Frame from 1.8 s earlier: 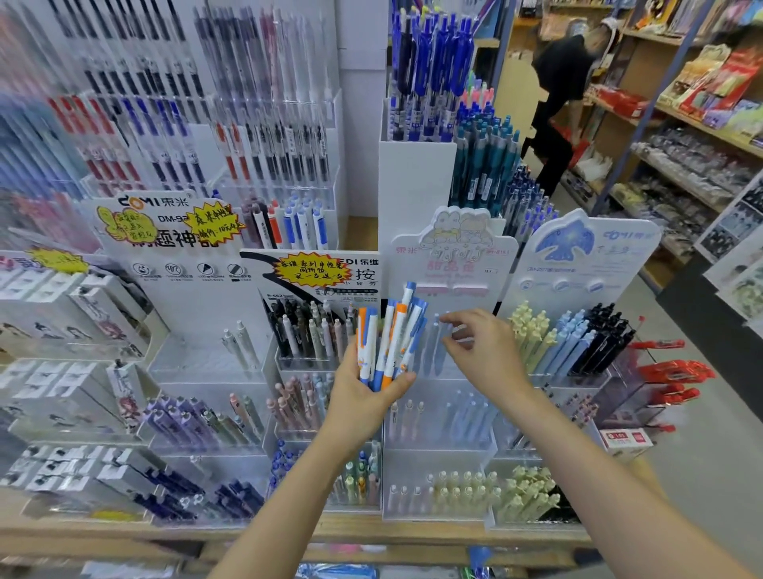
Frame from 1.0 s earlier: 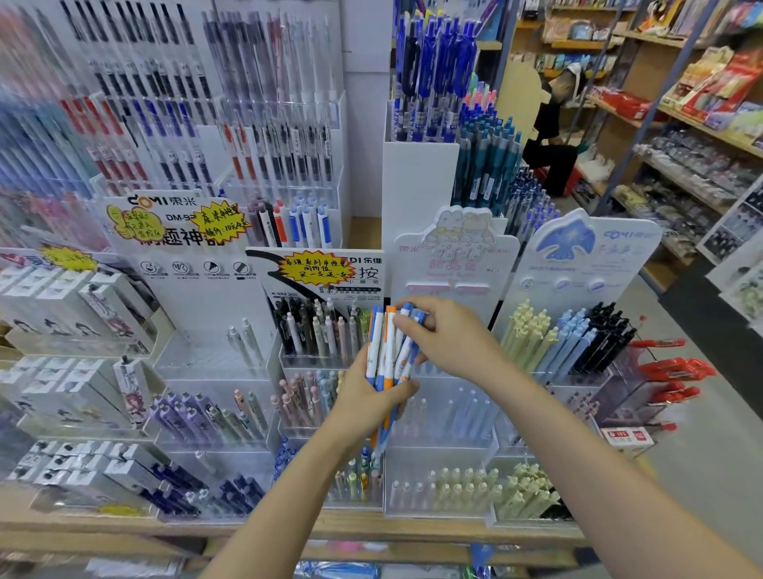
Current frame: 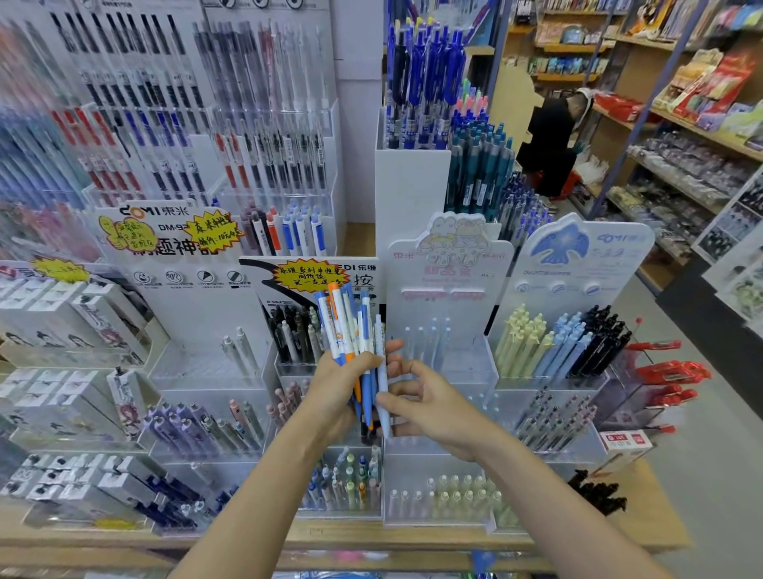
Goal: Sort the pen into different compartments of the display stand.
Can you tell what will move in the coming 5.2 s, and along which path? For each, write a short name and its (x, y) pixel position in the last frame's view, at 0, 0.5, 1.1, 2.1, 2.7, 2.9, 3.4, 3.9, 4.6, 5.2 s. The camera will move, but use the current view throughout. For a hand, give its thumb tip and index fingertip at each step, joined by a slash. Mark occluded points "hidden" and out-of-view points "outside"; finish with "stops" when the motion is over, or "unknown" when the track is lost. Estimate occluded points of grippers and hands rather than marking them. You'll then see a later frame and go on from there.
bunch of blue, orange and white pens: (354, 356) (350, 351) (374, 347) (378, 357) (375, 357) (375, 357) (378, 356) (398, 351) stops
pale blue pen: (381, 376) (390, 355) (422, 349) (459, 340) (464, 341) (470, 338) (454, 354) stops
pale blue pen: hidden hidden (417, 368) (408, 376) (405, 369) (405, 369) (410, 365) (428, 363) (478, 339) (468, 352)
left hand: (378, 359)/(386, 341) (374, 342)/(373, 320) (407, 343)/(399, 348) (416, 358)/(404, 367) (413, 355)/(397, 362) (414, 355)/(398, 364) (420, 358)/(403, 363) (437, 360)/(420, 362) (432, 357)/(421, 363) (421, 341)/(422, 342)
right hand: (379, 394)/(382, 379) (402, 374)/(383, 370) (421, 368)/(409, 359) (475, 313)/(471, 302) (476, 318)/(472, 303) (484, 318)/(480, 303) (459, 338)/(460, 330) (436, 333)/(433, 323) (490, 319)/(486, 312) (472, 336)/(469, 328)

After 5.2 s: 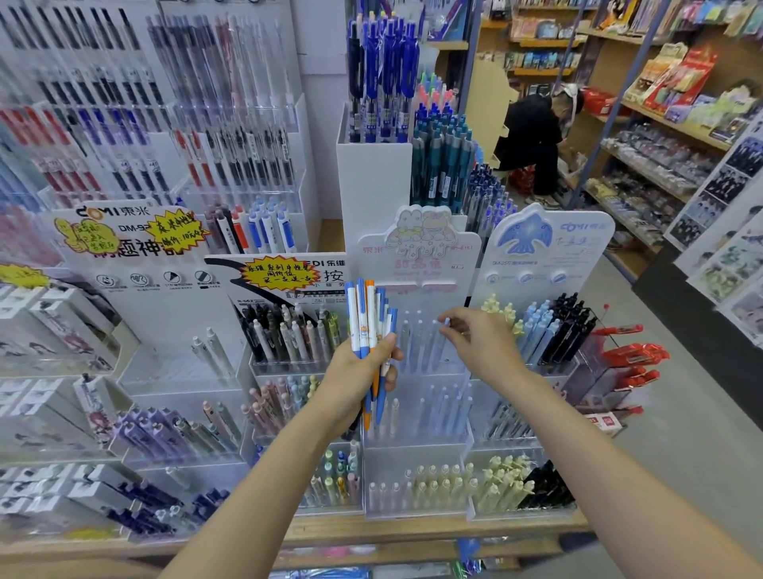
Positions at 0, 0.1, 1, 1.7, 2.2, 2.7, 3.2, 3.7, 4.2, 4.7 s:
bunch of blue, orange and white pens: (371, 350) (370, 351) outside outside outside outside outside outside outside outside
left hand: (391, 334)/(393, 335) (392, 337)/(393, 338) outside/(14, 471) outside outside outside outside outside outside outside
right hand: (444, 328)/(441, 319) (445, 328)/(441, 319) outside outside outside outside outside outside outside outside

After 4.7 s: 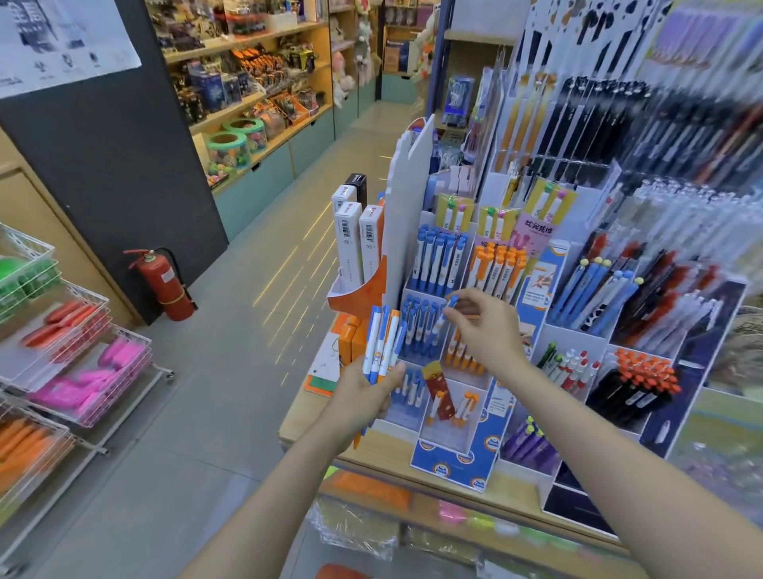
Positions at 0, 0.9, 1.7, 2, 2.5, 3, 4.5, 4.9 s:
bunch of blue, orange and white pens: (377, 369) (367, 374) (364, 375) (369, 371) (371, 377) (374, 367) (445, 362) (424, 335)
blue and white pen: (439, 325) (425, 331) (419, 333) hidden hidden hidden hidden hidden
blue and white pen: (392, 362) (382, 368) (380, 369) (386, 363) (456, 320) (432, 333) hidden hidden
orange and white pen: hidden hidden hidden hidden (383, 368) (390, 358) (496, 342) (503, 339)
blue and white pen: hidden hidden hidden hidden hidden hidden (461, 351) (441, 328)
left hand: (402, 363)/(394, 376) (390, 366)/(388, 365) (391, 369)/(385, 366) (395, 365)/(393, 362) (399, 370)/(386, 381) (395, 353)/(396, 366) (473, 348)/(475, 352) (447, 319)/(452, 342)
right hand: (447, 307)/(449, 295) (428, 314)/(430, 299) (424, 319)/(426, 306) (412, 321)/(406, 316) (459, 304)/(468, 297) (431, 320)/(440, 307) (525, 305)/(514, 299) (508, 317)/(506, 305)

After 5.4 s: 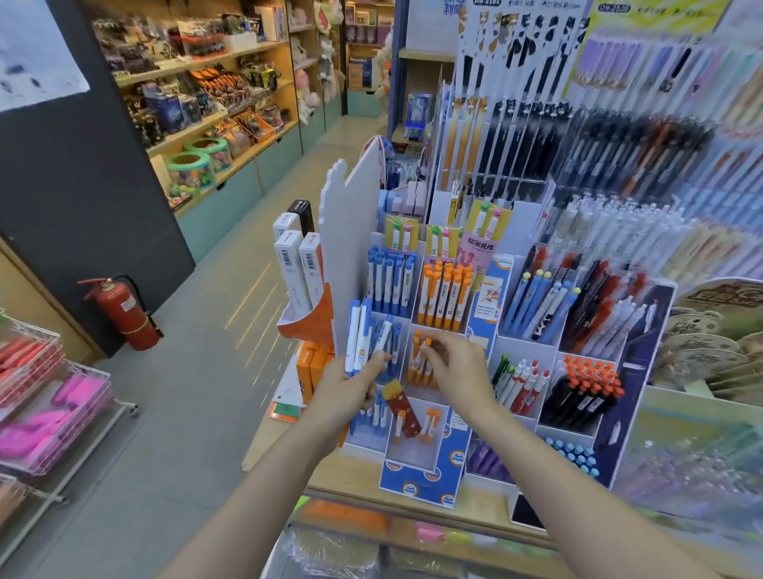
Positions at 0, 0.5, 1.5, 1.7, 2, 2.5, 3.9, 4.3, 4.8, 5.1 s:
bunch of blue, orange and white pens: (358, 362) (361, 360) (336, 379) (328, 379) (323, 381) (328, 382) (309, 395) (286, 396) (275, 394) (277, 394)
blue and white pen: (377, 353) (382, 353) (395, 344) (394, 350) (391, 349) (389, 354) hidden hidden hidden hidden
blue and white pen: hidden hidden hidden hidden hidden hidden (390, 340) (361, 347) stops
left hand: (380, 349)/(389, 357) (384, 351)/(391, 354) (358, 366)/(364, 380) (348, 361)/(361, 376) (341, 365)/(356, 378) (346, 367)/(359, 381) (328, 378)/(341, 389) (311, 381)/(317, 388) (288, 372)/(303, 360) (291, 372)/(305, 361)
right hand: (423, 344)/(418, 335) (422, 353)/(417, 337) (402, 319)/(399, 310) (399, 334)/(395, 323) (397, 335)/(392, 326) (392, 348)/(390, 339) (400, 305)/(405, 309) (362, 330)/(367, 329) (360, 331)/(365, 332) (362, 339)/(369, 340)

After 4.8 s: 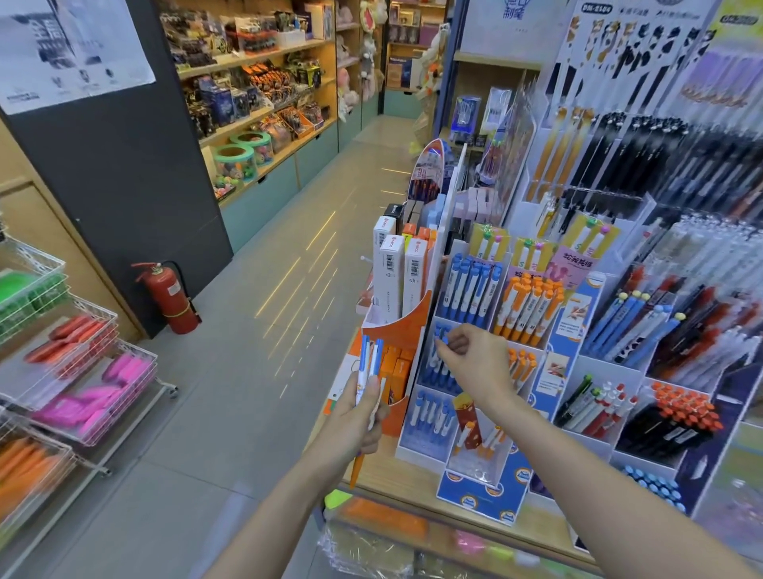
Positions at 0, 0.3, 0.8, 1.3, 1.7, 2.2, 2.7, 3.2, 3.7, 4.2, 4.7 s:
bunch of blue, orange and white pens: (366, 398) (369, 398) (378, 398) (422, 404) (413, 411) (374, 399) (360, 394) (384, 388) (434, 398) (405, 377) (387, 385)
blue and white pen: hidden hidden (384, 383) (432, 390) (456, 362) (453, 356) (440, 364) (440, 363) hidden hidden hidden
blue and white pen: hidden hidden hidden hidden (413, 391) (373, 382) (358, 377) (383, 373) (436, 384) (472, 354) (458, 361)
orange and white pen: hidden hidden hidden hidden hidden hidden hidden hidden hidden (405, 365) (388, 372)
orange and white pen: hidden hidden hidden hidden hidden hidden hidden hidden hidden (413, 381) (397, 387)
left hand: (384, 377)/(389, 365) (387, 377)/(393, 366) (398, 388)/(399, 393) (447, 401)/(449, 380) (439, 405)/(437, 402) (394, 383)/(400, 387) (379, 380)/(387, 378) (399, 377)/(408, 377) (451, 390)/(463, 390) (415, 370)/(423, 381) (397, 375)/(402, 388)
right hand: (440, 339)/(445, 341) (441, 348)/(447, 349) (425, 349)/(438, 350) (435, 368)/(441, 371) (479, 322)/(481, 328) (457, 338)/(459, 327) (438, 353)/(444, 342) (432, 359)/(445, 340) (442, 354)/(440, 350) (472, 335)/(482, 329) (451, 343)/(462, 337)

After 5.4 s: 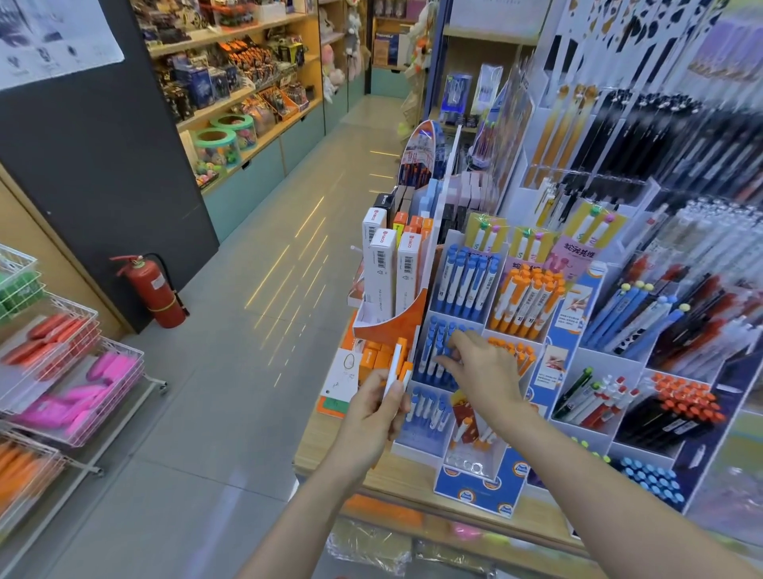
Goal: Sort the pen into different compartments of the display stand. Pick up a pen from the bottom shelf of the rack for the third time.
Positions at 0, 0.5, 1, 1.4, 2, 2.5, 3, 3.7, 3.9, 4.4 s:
bunch of blue, orange and white pens: (392, 384) (477, 387) hidden hidden hidden hidden hidden hidden hidden hidden
orange and white pen: (392, 374) (482, 377) (553, 374) (534, 380) (525, 375) (513, 378) (509, 377) (510, 376) (511, 376) (503, 375)
orange and white pen: (402, 390) (453, 368) (500, 349) (494, 374) (485, 372) (480, 375) (486, 372) stops
left hand: (401, 380)/(407, 389) (491, 382)/(498, 398) (507, 352)/(511, 329) (499, 372)/(497, 364) (490, 379)/(483, 372) (484, 375)/(482, 369) (482, 379)/(487, 355) (497, 374)/(497, 354) (502, 363)/(493, 355) (497, 362)/(496, 353)
right hand: (437, 362)/(456, 354) (489, 377)/(491, 375) (561, 360)/(563, 348) (539, 366)/(541, 351) (528, 359)/(529, 345) (514, 371)/(513, 356) (509, 370)/(512, 359) stops

